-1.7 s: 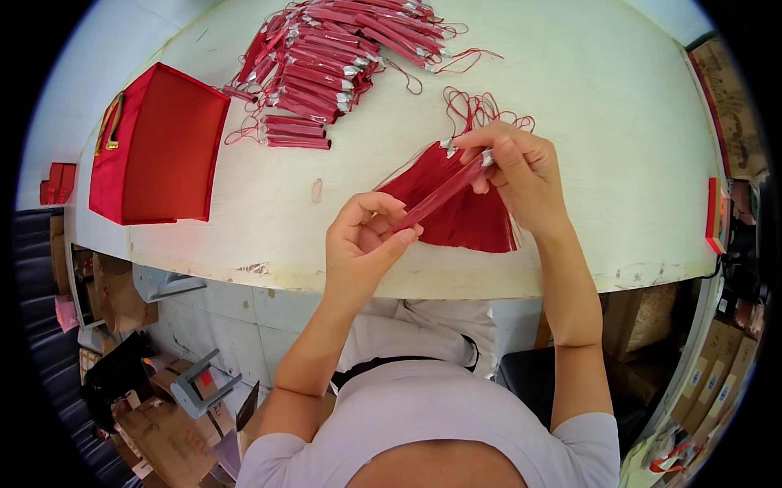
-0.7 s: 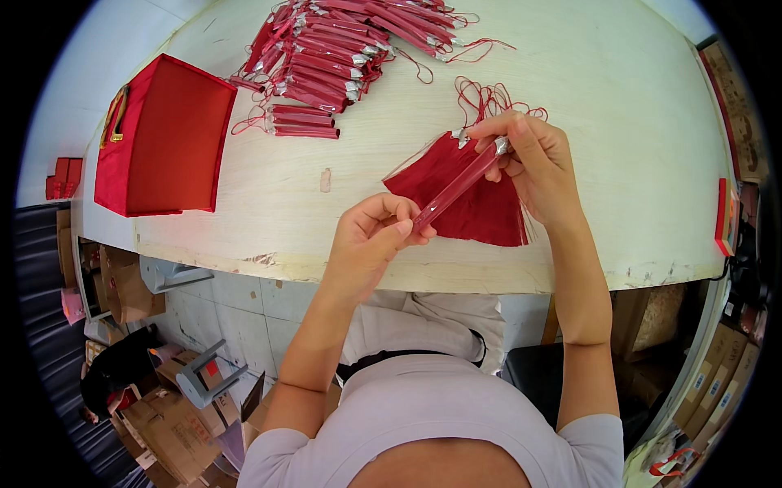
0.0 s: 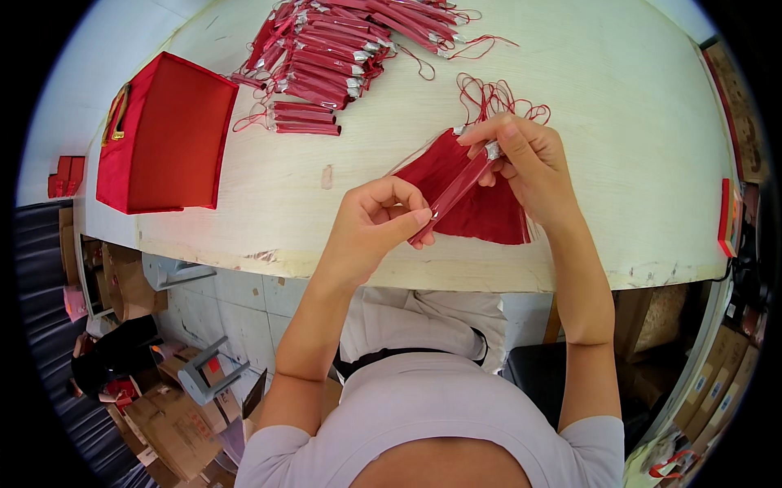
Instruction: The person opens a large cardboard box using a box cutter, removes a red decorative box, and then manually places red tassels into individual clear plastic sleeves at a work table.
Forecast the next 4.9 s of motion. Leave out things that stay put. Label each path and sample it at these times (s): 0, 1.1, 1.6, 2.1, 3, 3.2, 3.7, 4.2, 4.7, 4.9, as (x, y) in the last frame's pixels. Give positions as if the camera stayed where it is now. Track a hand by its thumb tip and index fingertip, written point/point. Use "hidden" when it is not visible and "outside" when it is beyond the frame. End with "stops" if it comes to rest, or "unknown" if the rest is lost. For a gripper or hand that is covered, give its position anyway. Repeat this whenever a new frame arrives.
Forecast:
red tassel with silver cap: (456, 190) (498, 190) (502, 190) (502, 190) hidden hidden hidden hidden hidden hidden
red tassel with silver cap: (305, 128) (305, 128) (305, 128) (310, 134) (436, 169) (441, 187) (468, 138) (483, 124) (468, 140) (472, 143)
left hand: (423, 211)/(418, 213) (296, 335)/(303, 319) (286, 135)/(285, 108) (296, 143)/(290, 132) (445, 183)/(438, 110) (450, 195)/(450, 120) (433, 143)/(438, 140) (417, 120)/(428, 122) (433, 141)/(428, 139) (439, 142)/(434, 144)
right hand: (504, 119)/(468, 140) (503, 123)/(500, 125) (545, 96)/(549, 84) (533, 106)/(532, 95) (445, 187)/(451, 153) (439, 203)/(437, 174) (549, 103)/(515, 104) (569, 98)/(541, 96) (536, 103)/(508, 110) (539, 104)/(512, 108)

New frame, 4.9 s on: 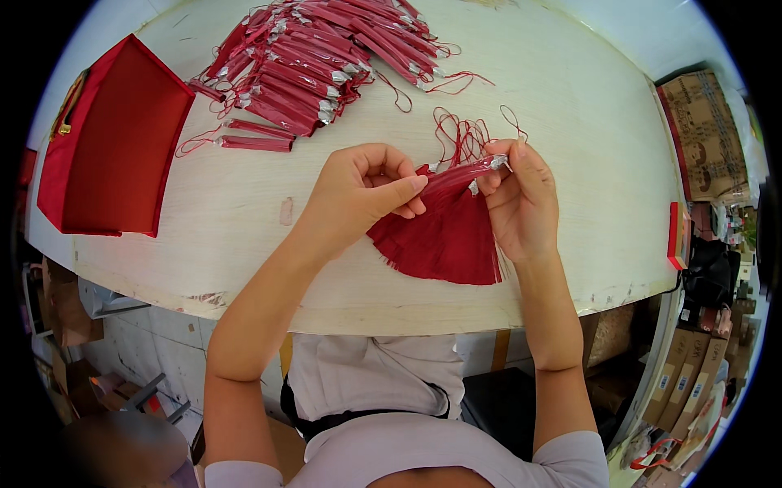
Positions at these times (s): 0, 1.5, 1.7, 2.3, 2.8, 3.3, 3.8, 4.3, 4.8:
red tassel with silver cap: (450, 182) (476, 232) (476, 232) hidden hidden hidden hidden hidden hidden
red tassel with silver cap: (255, 143) (255, 143) (255, 143) (360, 217) (467, 221) (455, 214) (574, 250) (463, 240) (469, 241)
left hand: (421, 179)/(414, 181) (230, 338)/(237, 317) (213, 183)/(227, 144) (325, 194)/(339, 179) (461, 231)/(453, 199) (448, 217)/(451, 250) (330, 355)/(339, 350) (287, 354)/(303, 323) (253, 134)/(258, 113)
right hand: (524, 145)/(497, 148) (508, 148)/(515, 129) (513, 149)/(517, 135) (499, 164)/(475, 169) (505, 171)/(472, 190) (512, 159)/(478, 185) (614, 160)/(603, 203) (491, 145)/(495, 142) (502, 147)/(503, 146)

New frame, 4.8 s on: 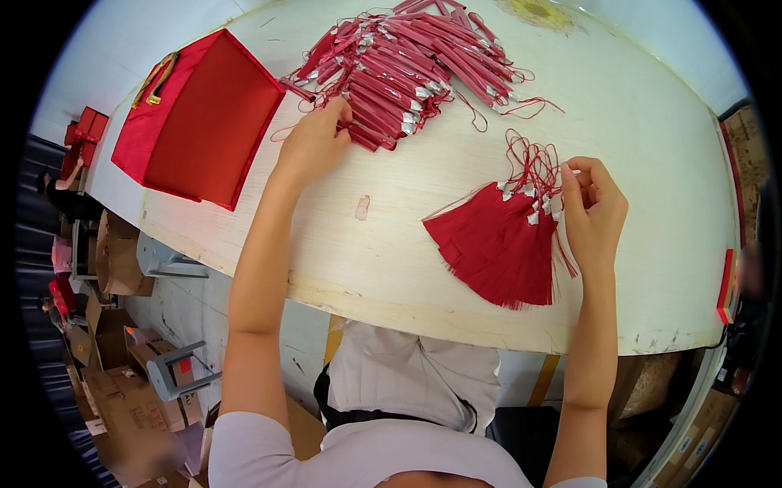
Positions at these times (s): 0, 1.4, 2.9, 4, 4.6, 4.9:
red tassel with silver cap: (356, 135) (506, 232) (529, 259) hidden hidden hidden
red tassel with silver cap: (373, 134) (373, 134) (361, 134) (484, 262) (526, 235) (522, 236)
left hand: (341, 134)/(346, 116) (510, 232)/(523, 241) (340, 126)/(342, 115) (492, 259)/(506, 238) (498, 261)/(496, 282) (490, 264)/(489, 281)
right hand: (568, 173)/(568, 172) (565, 183)/(541, 208) (570, 172)/(576, 159) (524, 217)/(503, 217) (582, 176)/(554, 195) (586, 173)/(555, 192)

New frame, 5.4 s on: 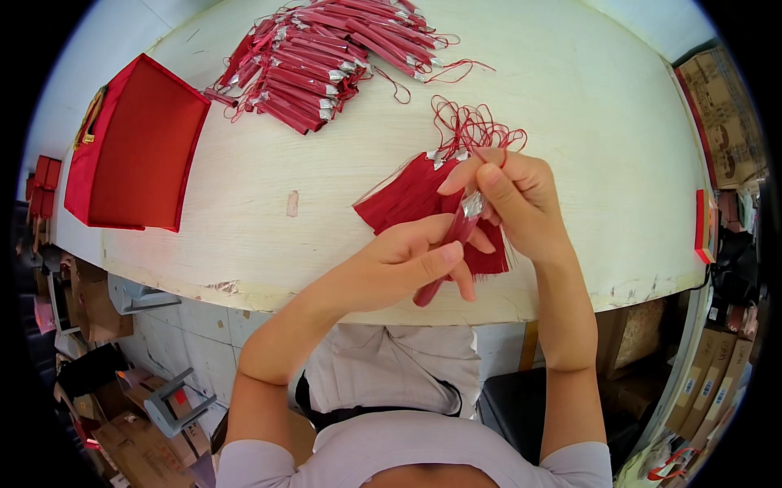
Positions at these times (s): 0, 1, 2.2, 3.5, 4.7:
red tassel with silver cap: (450, 246) (533, 214) (453, 228) hidden hidden
red tassel with silver cap: (283, 116) (283, 116) (280, 120) (423, 213) (512, 237)
left hand: (462, 242)/(480, 246) (404, 357)/(396, 354) (275, 105)/(248, 85) (434, 231)/(420, 203) (318, 120)/(343, 136)
right hand: (478, 163)/(455, 194) (582, 126)/(552, 172) (485, 134)/(484, 139) (464, 169)/(450, 193) (498, 163)/(511, 189)

